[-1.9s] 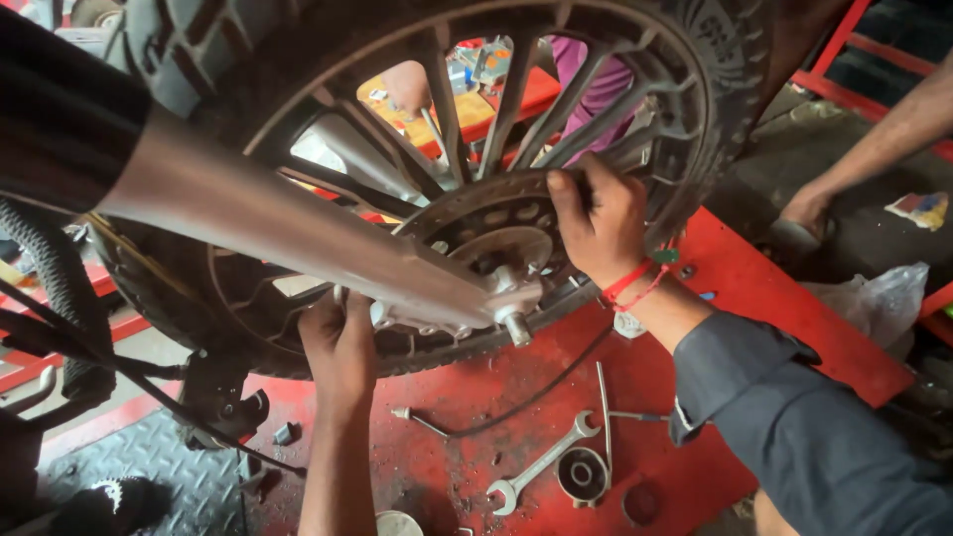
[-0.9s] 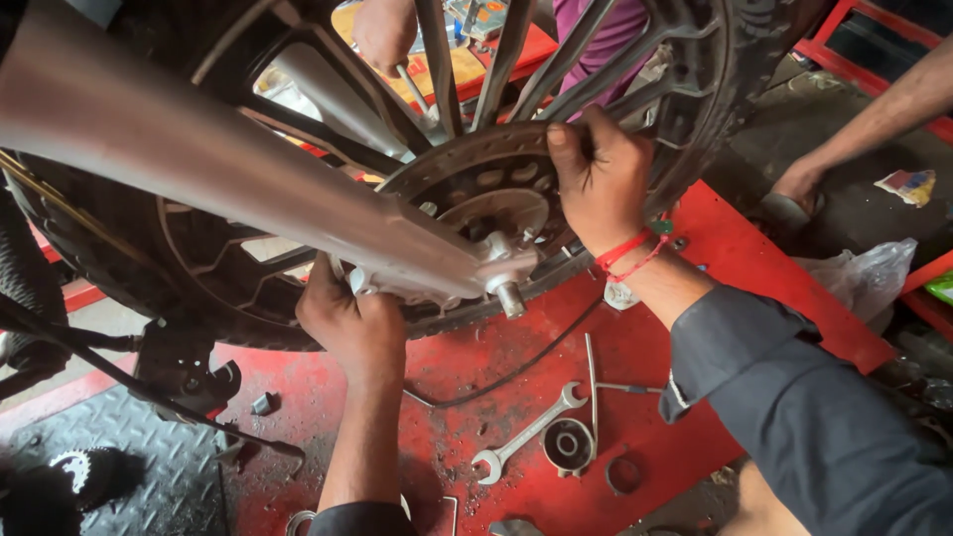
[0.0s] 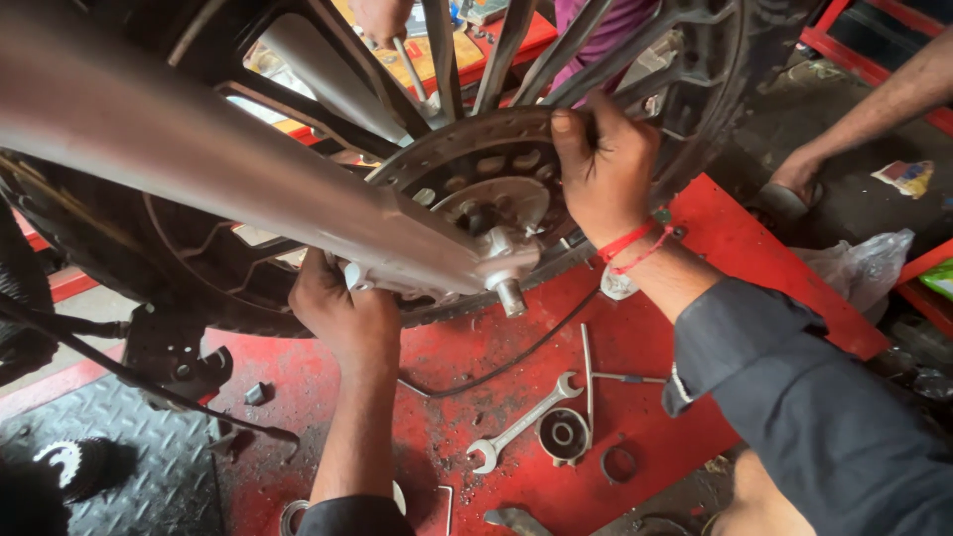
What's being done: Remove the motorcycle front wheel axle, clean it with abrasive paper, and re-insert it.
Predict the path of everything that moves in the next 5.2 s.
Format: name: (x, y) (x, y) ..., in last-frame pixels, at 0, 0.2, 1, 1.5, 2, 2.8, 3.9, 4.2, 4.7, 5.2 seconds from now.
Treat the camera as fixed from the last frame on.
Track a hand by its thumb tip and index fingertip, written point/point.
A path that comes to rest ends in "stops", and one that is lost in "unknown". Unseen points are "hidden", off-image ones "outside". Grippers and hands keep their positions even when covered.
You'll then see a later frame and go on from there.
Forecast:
left hand: (357, 244)/(354, 239) (358, 243)/(360, 244) (357, 262)/(357, 255) (356, 266)/(360, 253) (355, 263)/(356, 259) (354, 263)/(356, 254) (356, 265)/(357, 257) (355, 266)/(355, 258) (419, 287)/(351, 237) (424, 286)/(350, 247)
right hand: (553, 109)/(568, 116) (552, 108)/(565, 110) (548, 105)/(569, 115) (545, 108)/(561, 111) (544, 106)/(564, 120) (542, 108)/(556, 106) (546, 103)/(557, 107) (544, 107)/(560, 114) (537, 100)/(551, 102) (544, 97)/(558, 103)

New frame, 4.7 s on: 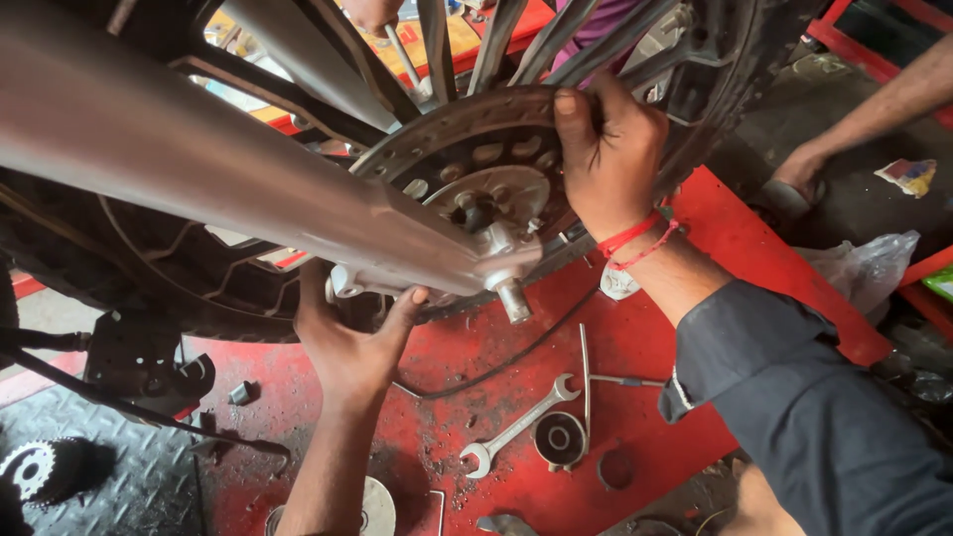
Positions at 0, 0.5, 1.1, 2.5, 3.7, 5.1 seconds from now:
steel axle bolt: (514, 301) (514, 301) (514, 301) (514, 301) (514, 301) (491, 323)
motorcycle front wheel with brake disc: (444, 164) (448, 157) (450, 156) (451, 155) (449, 157) (437, 145)
left hand: (422, 289)/(349, 233) (428, 287)/(347, 243) (428, 278)/(348, 248) (431, 274)/(353, 254) (425, 269)/(359, 260) (419, 265)/(342, 247)
right hand: (559, 87)/(572, 90) (566, 84)/(578, 92) (568, 83)/(578, 86) (573, 78)/(576, 75) (563, 83)/(574, 95) (513, 286)/(496, 301)

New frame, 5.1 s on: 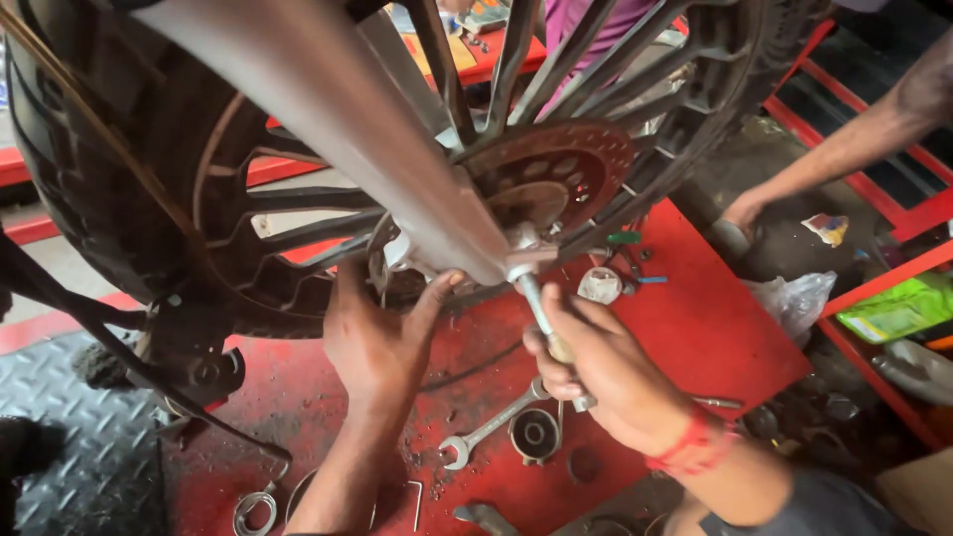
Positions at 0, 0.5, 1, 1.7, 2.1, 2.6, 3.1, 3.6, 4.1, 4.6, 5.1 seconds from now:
steel axle bolt: (552, 337) (555, 334) (559, 334) (572, 335) (575, 329) (570, 329) (561, 314) (559, 319) (552, 321) (553, 324) (527, 340)
small open-ended spanner: hidden hidden hidden hidden hidden (404, 282) (417, 279) (419, 276) (403, 271) (389, 307) (446, 395)
motorcycle front wheel with brake disc: (469, 164) (473, 172) (479, 176) (466, 194) stops
left hand: (463, 278)/(383, 254) (463, 276)/(382, 261) (468, 273)/(391, 260) (475, 291)/(395, 273) (528, 241)/(409, 200) (529, 216)/(406, 204) (520, 235)/(402, 196) (522, 224)/(407, 192) (519, 227)/(405, 194) (471, 268)/(384, 239) (459, 426)/(455, 374)
right hand: (551, 304)/(530, 317) (547, 294)/(510, 300) (547, 291)/(512, 294) (561, 270)/(575, 328) (561, 265)/(584, 316) (557, 267)/(577, 316) (555, 258)/(566, 304) (547, 262)/(565, 308) (568, 303)/(559, 327) (584, 324)/(535, 336) (538, 336)/(525, 349)

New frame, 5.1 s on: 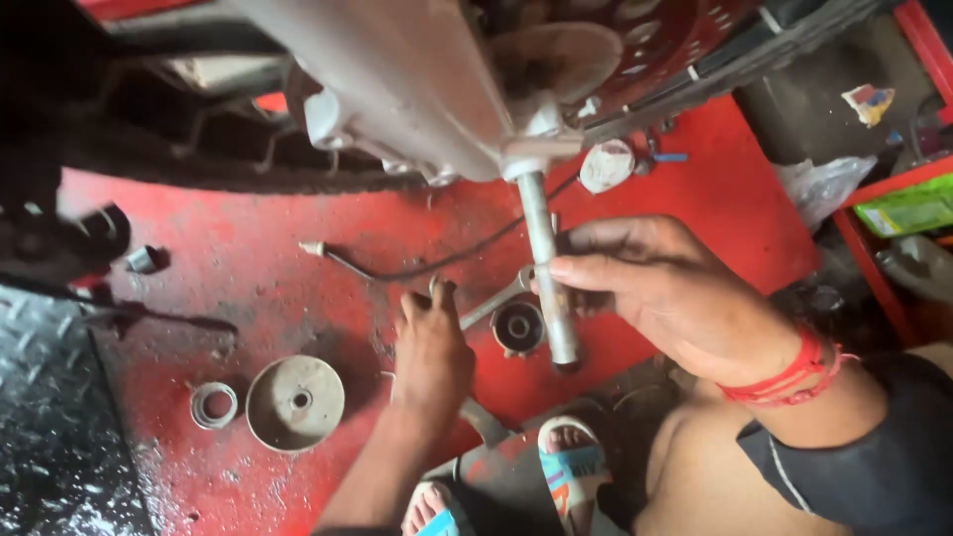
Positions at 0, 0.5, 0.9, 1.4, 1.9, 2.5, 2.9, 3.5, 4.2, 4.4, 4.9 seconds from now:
steel axle bolt: (546, 268) (556, 274) (583, 275) (618, 274) (625, 290) (584, 236) (584, 236) (564, 231) (576, 240) (583, 237) (582, 249)
strip of abrasive paper: (484, 421) (484, 421) (484, 421) (484, 421) (478, 449) (681, 316) (605, 271) (606, 261) (661, 290) (611, 248) (590, 251)
small open-ended spanner: (436, 293) (405, 326) stops
left hand: (446, 345)/(445, 283) (527, 289)/(529, 307) (612, 311)/(622, 322) (649, 315)/(631, 299) (673, 335)/(652, 301) (611, 329)/(583, 301) (579, 284)/(607, 286) (609, 300)/(616, 262) (623, 332)/(591, 275) (630, 336)/(604, 294) (628, 345)/(601, 329)
right hand: (567, 270)/(544, 284) (584, 278)/(558, 278) (813, 245)/(806, 231) (705, 325)/(713, 307) (584, 455)/(561, 442) (753, 266)/(756, 207) (627, 243)/(651, 212) (598, 271)/(615, 279) (624, 297)/(631, 301) (613, 264)/(626, 272) (575, 286)/(592, 289)

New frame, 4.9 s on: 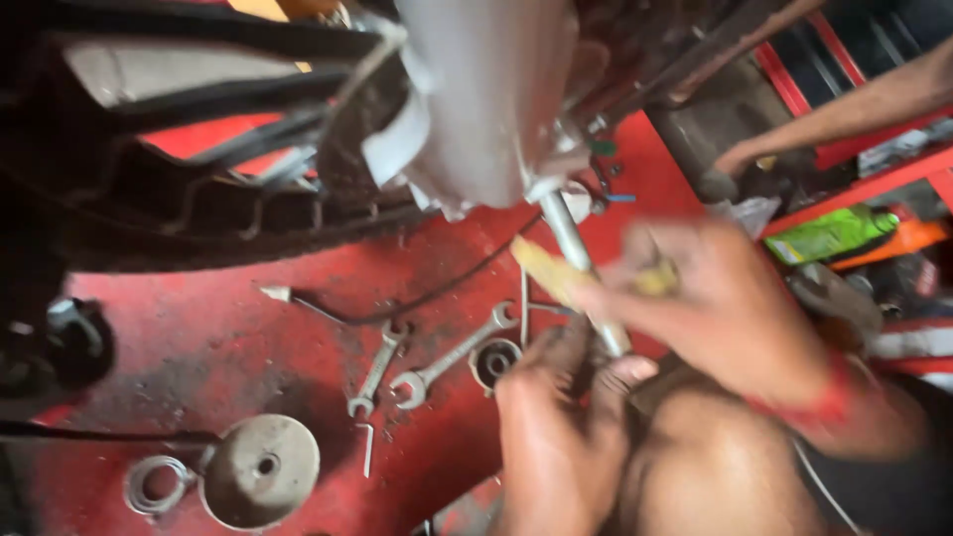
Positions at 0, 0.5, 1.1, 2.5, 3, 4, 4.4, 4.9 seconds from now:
steel axle bolt: (584, 274) (566, 262) (596, 271) (547, 306) (580, 276) (574, 281) (583, 287) (593, 275)
strip of abrasive paper: (563, 277) (577, 273) (584, 313) (452, 309) (608, 353) (595, 287) (604, 319) (616, 271)
left hand: (640, 357)/(611, 345) (625, 344)/(610, 339) (645, 347)/(617, 280) (583, 367)/(553, 325) (645, 351)/(588, 299) (622, 405)/(599, 367) (594, 345)/(563, 312) (588, 291)/(584, 277)
right hand: (587, 308)/(603, 309) (581, 296)/(610, 309) (618, 305)/(622, 309) (617, 295)/(616, 294) (636, 325)/(613, 293) (641, 443)/(622, 340) (665, 329)/(659, 241) (641, 345)/(633, 322)

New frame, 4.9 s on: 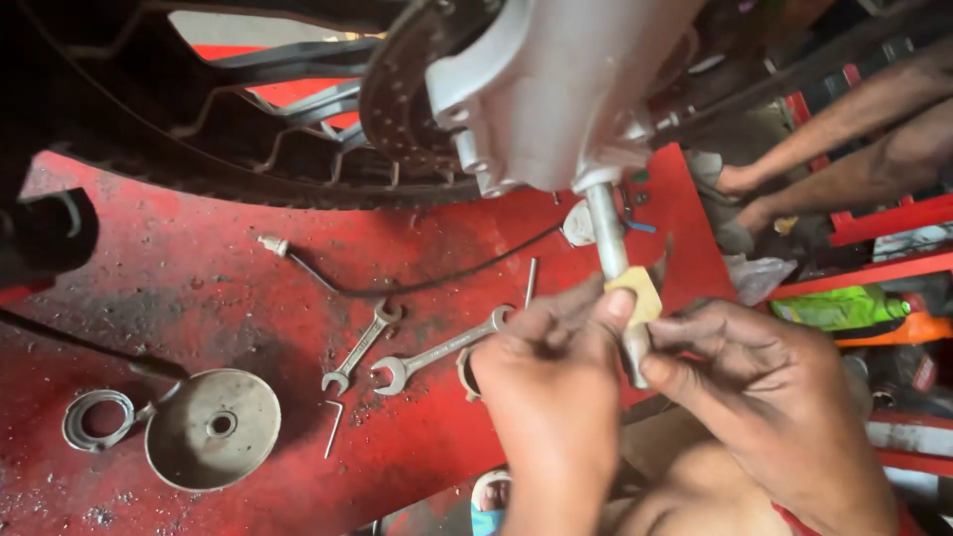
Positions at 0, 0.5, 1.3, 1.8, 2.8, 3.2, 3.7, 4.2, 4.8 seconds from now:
steel axle bolt: (621, 286) (615, 269) (626, 274) (622, 272) (658, 264) (663, 268) (658, 269) (644, 257) (622, 278)
strip of abrasive paper: (636, 295) (646, 325) (658, 336) (640, 279) (648, 269) (701, 259) (667, 274) (659, 261) (613, 294)
left hand: (619, 297)/(614, 284) (623, 333)/(612, 312) (638, 328)/(632, 320) (617, 246)/(619, 277) (676, 335)/(645, 293) (660, 329)/(638, 299) (645, 298)/(639, 265) (641, 316)/(631, 268) (605, 350)/(596, 325)
right hand: (655, 372)/(652, 346) (660, 355)/(657, 323) (681, 347)/(661, 352) (681, 302)/(655, 239) (682, 289)/(674, 269) (696, 306)/(672, 273) (677, 311)/(674, 296) (687, 283)/(694, 279) (678, 310)/(659, 300)

